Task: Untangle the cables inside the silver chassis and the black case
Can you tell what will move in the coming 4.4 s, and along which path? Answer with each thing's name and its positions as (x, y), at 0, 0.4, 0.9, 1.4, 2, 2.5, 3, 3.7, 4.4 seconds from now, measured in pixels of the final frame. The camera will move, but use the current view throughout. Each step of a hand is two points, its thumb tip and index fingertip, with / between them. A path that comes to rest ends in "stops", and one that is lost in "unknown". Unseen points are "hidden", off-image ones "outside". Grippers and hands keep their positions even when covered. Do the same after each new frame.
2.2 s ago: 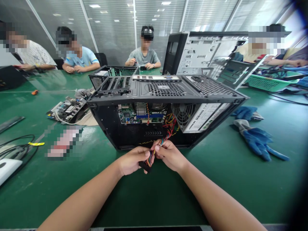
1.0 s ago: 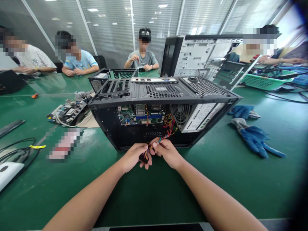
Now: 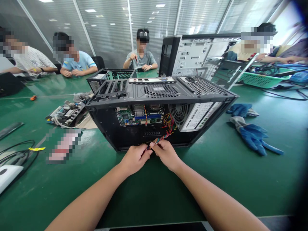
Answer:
multicolored power cable bundle with black connector: (155, 142) (156, 142) (157, 142) (157, 142) (152, 144) (153, 144) (156, 146) (156, 147) (154, 148)
left hand: (150, 151)/(148, 156) (152, 152)/(151, 157) (151, 153)/(148, 154) (151, 152)/(150, 153) (150, 150)/(149, 151) (148, 149)/(146, 150) (154, 154)/(154, 156) (157, 154)/(156, 161) (151, 150)/(156, 158)
right hand: (150, 143)/(155, 152) (151, 142)/(156, 151) (151, 142)/(159, 151) (151, 142)/(156, 150) (153, 140)/(155, 148) (156, 137)/(153, 143) (160, 134)/(157, 142) (158, 135)/(156, 143) (157, 137)/(154, 143)

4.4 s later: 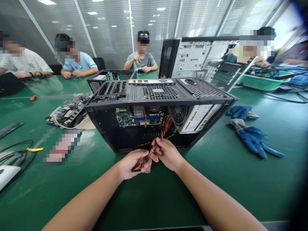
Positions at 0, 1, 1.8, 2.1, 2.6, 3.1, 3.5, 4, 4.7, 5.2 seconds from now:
left hand: (150, 152)/(155, 160) (154, 167)/(154, 168) (153, 168)/(151, 167) (152, 166)/(157, 165) (147, 160)/(158, 163) (146, 155)/(160, 156) (148, 167)/(162, 157) (146, 149)/(155, 163) (149, 161)/(156, 166) (156, 166)/(152, 165)

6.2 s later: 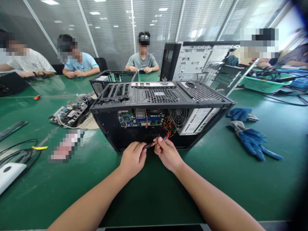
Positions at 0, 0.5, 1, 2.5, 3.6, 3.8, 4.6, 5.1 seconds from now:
multicolored power cable bundle with black connector: (153, 144) (154, 147) (154, 149) (154, 152) (154, 150) (154, 150) (153, 147) (155, 148)
left hand: (144, 150)/(147, 145) (151, 157)/(149, 162) (153, 154)/(155, 160) (153, 157)/(155, 162) (152, 156)/(156, 163) (156, 156)/(156, 166) (151, 156)/(148, 160) (155, 155)/(154, 163)

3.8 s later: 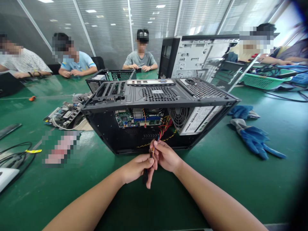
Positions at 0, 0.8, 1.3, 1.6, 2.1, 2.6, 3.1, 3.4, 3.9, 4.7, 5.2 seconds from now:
multicolored power cable bundle with black connector: (153, 151) (152, 149) (154, 150) (156, 150) (153, 148) stops
left hand: (155, 158)/(155, 168) (150, 157)/(147, 162) (154, 157)/(153, 166) (153, 157)/(154, 166) (150, 151)/(143, 160) (150, 149)/(143, 158) (147, 149)/(142, 159) (147, 151)/(142, 158) (147, 151)/(143, 160) (147, 152)/(145, 157) (149, 152)/(145, 161)
right hand: (154, 142)/(152, 148) (153, 141)/(150, 146) (156, 140)/(154, 145) (159, 138)/(157, 147) (158, 142)/(155, 145) (153, 140)/(150, 144) stops

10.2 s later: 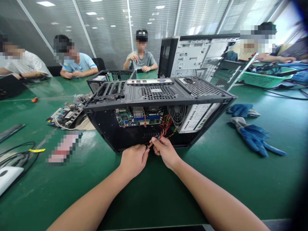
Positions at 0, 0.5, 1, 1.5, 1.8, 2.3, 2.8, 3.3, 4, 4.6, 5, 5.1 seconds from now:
left hand: (147, 150)/(144, 154) (147, 150)/(144, 155) (146, 150)/(143, 154) (147, 151)/(144, 155) (149, 152)/(146, 154) (153, 153)/(151, 156) (153, 150)/(152, 154) (151, 147)/(156, 154) (152, 146)/(153, 153) (153, 147)/(153, 154) (151, 146)/(155, 155) (152, 146)/(157, 157)

